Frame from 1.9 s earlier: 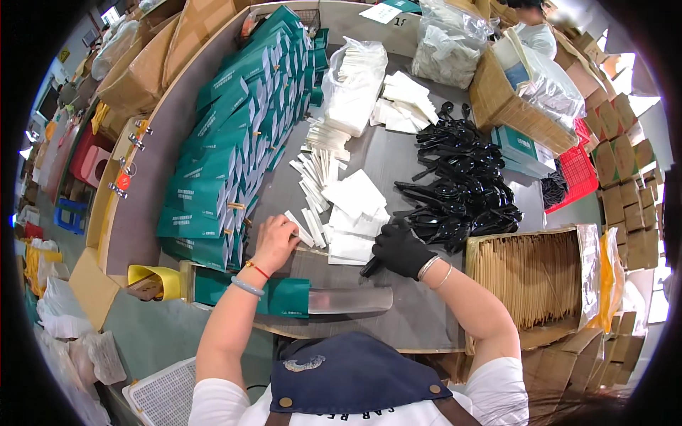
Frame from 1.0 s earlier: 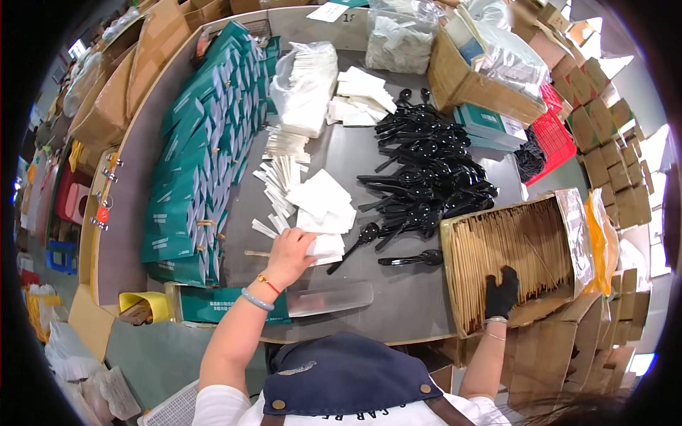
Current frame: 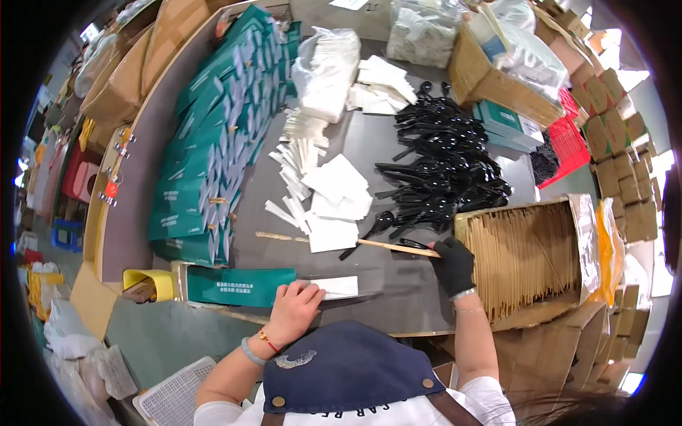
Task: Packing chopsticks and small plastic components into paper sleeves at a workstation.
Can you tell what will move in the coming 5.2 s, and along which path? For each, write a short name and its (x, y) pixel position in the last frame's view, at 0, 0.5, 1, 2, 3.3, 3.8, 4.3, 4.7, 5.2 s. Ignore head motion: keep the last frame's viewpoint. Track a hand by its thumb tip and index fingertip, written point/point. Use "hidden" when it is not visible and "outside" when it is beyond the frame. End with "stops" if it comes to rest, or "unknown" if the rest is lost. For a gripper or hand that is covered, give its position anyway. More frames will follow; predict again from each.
green paper sleeve: hidden hidden hidden (242, 285) (242, 286) (242, 286) (242, 286) (242, 286) (263, 286)
pair of wooden chopsticks: (403, 248) (358, 288) (343, 291) hidden hidden hidden hidden hidden hidden
pair of wooden chopsticks: hidden hidden hidden hidden hidden (405, 225) (359, 261) (352, 288) (338, 290)
white folded napkin: hidden hidden hidden hidden (333, 233) (333, 234) (336, 283) (328, 286) hidden
black plastic spoon: (421, 246) (342, 280) (324, 281) hidden hidden hidden hidden hidden hidden
black plastic spoon: hidden hidden hidden hidden (421, 247) (416, 248) (373, 266) (337, 281) (333, 278)
left hand: (316, 313)/(323, 295) (298, 311)/(298, 282) (310, 305)/(312, 272) (301, 288)/(272, 256) (321, 250)/(322, 232) (319, 249)/(318, 237) (316, 293)/(318, 278) (295, 308)/(289, 275) (320, 303)/(324, 270)
right hand: (428, 255)/(429, 248) (372, 295)/(365, 275) (358, 295)/(359, 288) (368, 297)/(374, 268) (510, 283)/(513, 282) (427, 250)/(431, 242) (390, 269)/(389, 263) (378, 291)/(368, 277) (340, 294)/(344, 285)

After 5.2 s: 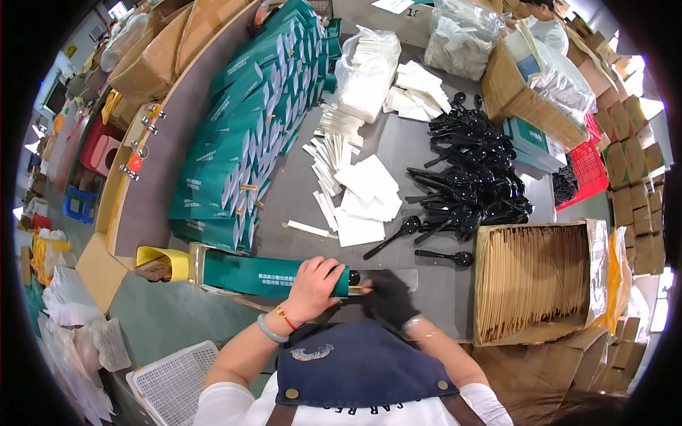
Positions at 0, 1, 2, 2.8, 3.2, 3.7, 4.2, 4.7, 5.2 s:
metal loading scoop: (373, 281) (372, 280) (363, 283) (363, 283) (363, 283) (363, 283) (363, 283) (376, 256) (370, 269)
green paper sleeve: hidden (260, 274) (260, 276) (260, 276) (260, 276) (261, 275) (277, 277) (212, 208) (209, 166)
pair of wooden chopsticks: hidden hidden hidden (433, 239) (383, 248) (375, 289) (354, 289) (310, 258) (260, 219)
white folded napkin: hidden hidden (361, 230) (353, 285) (347, 286) (343, 287) hidden hidden hidden
black plastic spoon: (394, 236) (394, 236) (394, 236) (394, 236) (375, 257) (352, 279) (347, 275) hidden hidden
white toothpick packet: (309, 229) (309, 229) (356, 240) hidden hidden hidden hidden hidden hidden
left hand: (337, 301)/(346, 268) (321, 283)/(294, 248) (347, 242)/(344, 232) (338, 288)/(344, 278) (332, 311)/(341, 294) (313, 305)/(314, 273) (333, 297)/(341, 266) (262, 228)/(275, 220) (272, 230)/(270, 213)
right hand: (358, 293)/(362, 285) (383, 300)/(395, 271) (512, 298)/(516, 296) (472, 273)/(474, 264) (393, 250)/(393, 247) (379, 297)/(373, 278) (352, 292)/(358, 283) (386, 284)/(400, 255) (384, 291)/(395, 262)

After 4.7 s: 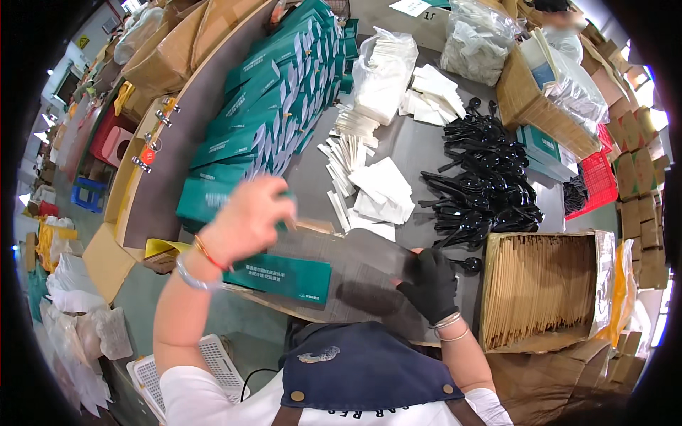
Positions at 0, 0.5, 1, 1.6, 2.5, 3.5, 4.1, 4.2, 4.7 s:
metal loading scoop: (386, 257) (377, 269) (380, 273) (368, 281) stops
green paper sleeve: (224, 202) (222, 161) (222, 155) hidden hidden hidden hidden hidden hidden
green paper sleeve: (275, 276) (275, 276) (275, 276) (270, 275) (269, 272) (269, 272) (269, 273) (270, 273) (291, 275)
pair of wooden chopsticks: (320, 256) (272, 216) hidden hidden hidden hidden hidden hidden hidden
pair of wooden chopsticks: hidden hidden hidden hidden hidden (422, 257) (385, 294) (380, 293) (363, 290)
white folded napkin: hidden hidden hidden (371, 231) (371, 231) (367, 287) (355, 287) (353, 286) hidden
black plastic spoon: hidden hidden hidden hidden (455, 262) (440, 257) (363, 284) (359, 283) (363, 277)
white toothpick packet: hidden hidden hidden (337, 211) (337, 234) hidden hidden hidden hidden
left hand: (274, 224)/(287, 217) (283, 227)/(282, 210) (249, 177)/(253, 155) (330, 283)/(305, 250) (333, 237)/(332, 234) (343, 305)/(350, 291) (322, 304)/(326, 270) (325, 303)/(329, 269) (344, 299)/(354, 268)
right hand: (395, 286)/(409, 257) (392, 293)/(405, 264) (395, 295)/(410, 267) (390, 304)/(399, 274) (523, 304)/(529, 303) (444, 267)/(445, 257) (396, 299)/(390, 282) (389, 300)/(380, 282) (371, 296)/(372, 289)

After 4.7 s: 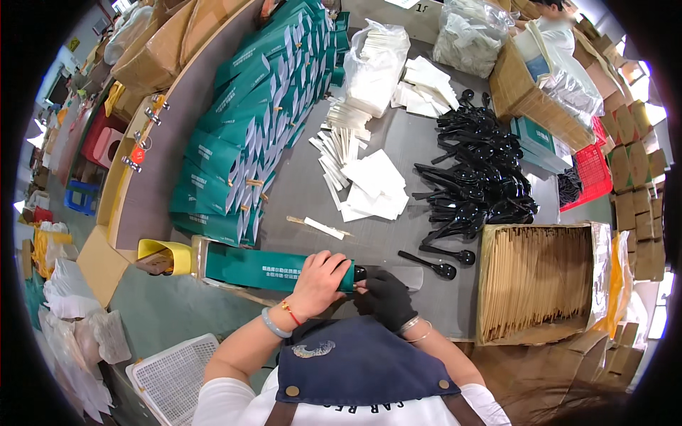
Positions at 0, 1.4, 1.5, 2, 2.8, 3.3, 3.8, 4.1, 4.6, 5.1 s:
metal loading scoop: (382, 277) (367, 286) stops
pair of wooden chopsticks: hidden hidden hidden hidden hidden hidden (469, 273) (420, 251) (437, 247) (414, 250)
white folded napkin: hidden hidden hidden hidden hidden hidden hidden hidden (370, 215) (373, 269)
black plastic spoon: (428, 265) (428, 265) (428, 265) (428, 265) (428, 265) (428, 265) (428, 265) (428, 265) (440, 259) (414, 259)
white toothpick packet: hidden hidden hidden hidden (355, 207) (369, 189) (372, 209) (370, 225) (367, 254) (364, 285)
left hand: (341, 295)/(350, 264) (326, 279)/(297, 243) (326, 279)/(297, 243) (325, 280)/(295, 243) (338, 216)/(337, 211) (356, 194)/(354, 189) (361, 203)/(358, 194) (363, 211)/(360, 189) (362, 231)/(353, 219) (351, 276)/(353, 265)
right hand: (367, 291)/(368, 284) (379, 305)/(390, 274) (380, 305)/(390, 274) (381, 303)/(390, 275) (509, 299)/(515, 299) (513, 298)/(518, 295) (450, 285)/(448, 282) (432, 272)/(438, 264) (442, 274)/(448, 267) (423, 273)/(430, 265)

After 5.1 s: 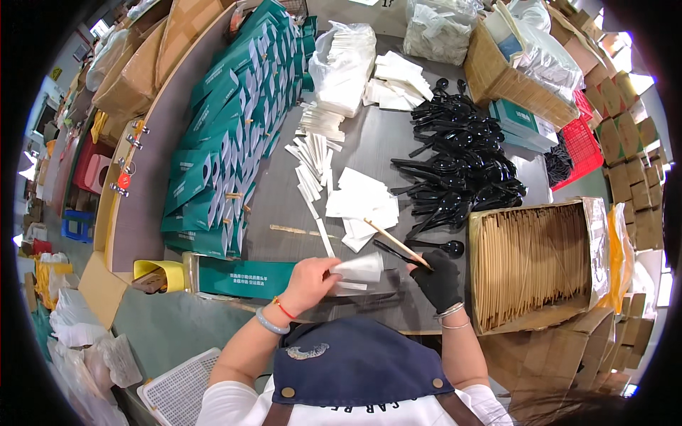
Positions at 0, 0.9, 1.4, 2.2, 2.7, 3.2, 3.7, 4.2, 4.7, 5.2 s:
metal loading scoop: (357, 284) (357, 284) (357, 284) (360, 273) (373, 251) (351, 279) stops
green paper sleeve: (254, 278) (254, 278) (251, 280) (273, 280) (193, 161) hidden hidden hidden hidden hidden
pair of wooden chopsticks: (400, 245) (362, 265) (358, 287) hidden hidden hidden hidden hidden hidden hidden
pair of wooden chopsticks: hidden hidden hidden hidden hidden hidden hidden hidden (414, 235) (330, 278)
white folded napkin: (359, 268) (352, 288) (339, 287) hidden hidden hidden hidden hidden hidden hidden
white folded napkin: hidden (347, 248) (347, 248) (347, 248) (347, 248) (347, 248) (347, 248) (347, 248) (356, 268) (343, 285)
black plastic spoon: (399, 255) (364, 271) (353, 279) hidden hidden hidden hidden hidden hidden hidden
black plastic spoon: hidden hidden hidden hidden hidden (435, 246) (435, 246) (435, 246) (432, 247) (344, 272)
left hand: (338, 277)/(339, 266) (326, 302)/(336, 290) (307, 305)/(308, 273) (332, 286)/(346, 271) (221, 179)/(233, 161) (315, 282)/(285, 250) (318, 243)/(325, 231) (329, 250)/(324, 244) (339, 277)/(338, 265) (324, 307)/(333, 290)
right hand: (411, 268)/(417, 259) (382, 279)/(389, 271) (390, 292)/(382, 276) (349, 299)/(354, 270) (392, 276)/(410, 249) (374, 298)/(381, 268) (403, 273)/(410, 255) (509, 281)/(511, 284) (434, 251)/(439, 246) (360, 283)/(361, 275)

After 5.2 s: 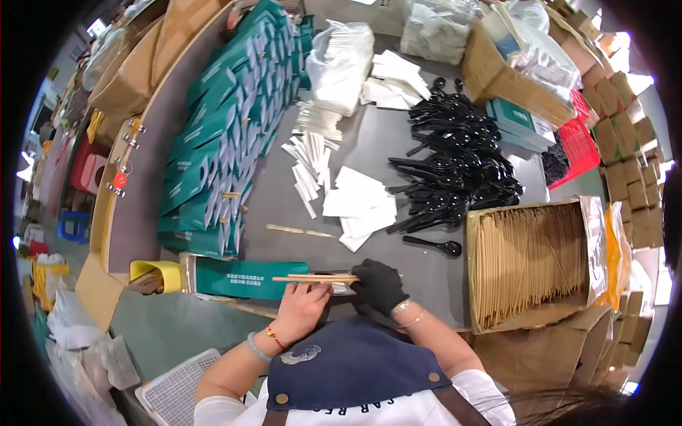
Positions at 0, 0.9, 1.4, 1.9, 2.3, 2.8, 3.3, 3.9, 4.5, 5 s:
metal loading scoop: (343, 281) (343, 281) (364, 252) (348, 284) (333, 282) (345, 280) stops
green paper sleeve: (250, 279) (267, 281) (190, 173) hidden hidden hidden hidden hidden hidden hidden
pair of wooden chopsticks: hidden hidden hidden hidden hidden hidden hidden (421, 229) (325, 287) (346, 282)
white folded napkin: hidden hidden hidden hidden hidden hidden hidden (350, 207) (336, 286) (335, 281)
black plastic spoon: hidden hidden hidden (431, 244) (431, 244) (431, 244) (431, 244) (431, 244) (340, 272) (344, 270)
bunch of white toothpick packets: (311, 165) (311, 165) (311, 165) (311, 165) (310, 164) (298, 189) (293, 196) stops
left hand: (320, 308)/(329, 290) (324, 291)/(339, 267) (221, 202)/(229, 189) (308, 284)/(277, 249) (323, 219)/(319, 195) (293, 224)/(300, 210) (309, 220)/(304, 217) (340, 220)/(333, 207) (321, 305)/(329, 291) (309, 302)/(308, 268)
right hand: (355, 283)/(356, 275) (339, 294)/(346, 275) (384, 278)/(397, 247) (363, 301)/(367, 269) (340, 283)/(343, 252) (452, 270)/(464, 254) (503, 282)/(507, 279) (434, 254)/(437, 249) (361, 283)/(359, 272) (373, 286)/(363, 270)

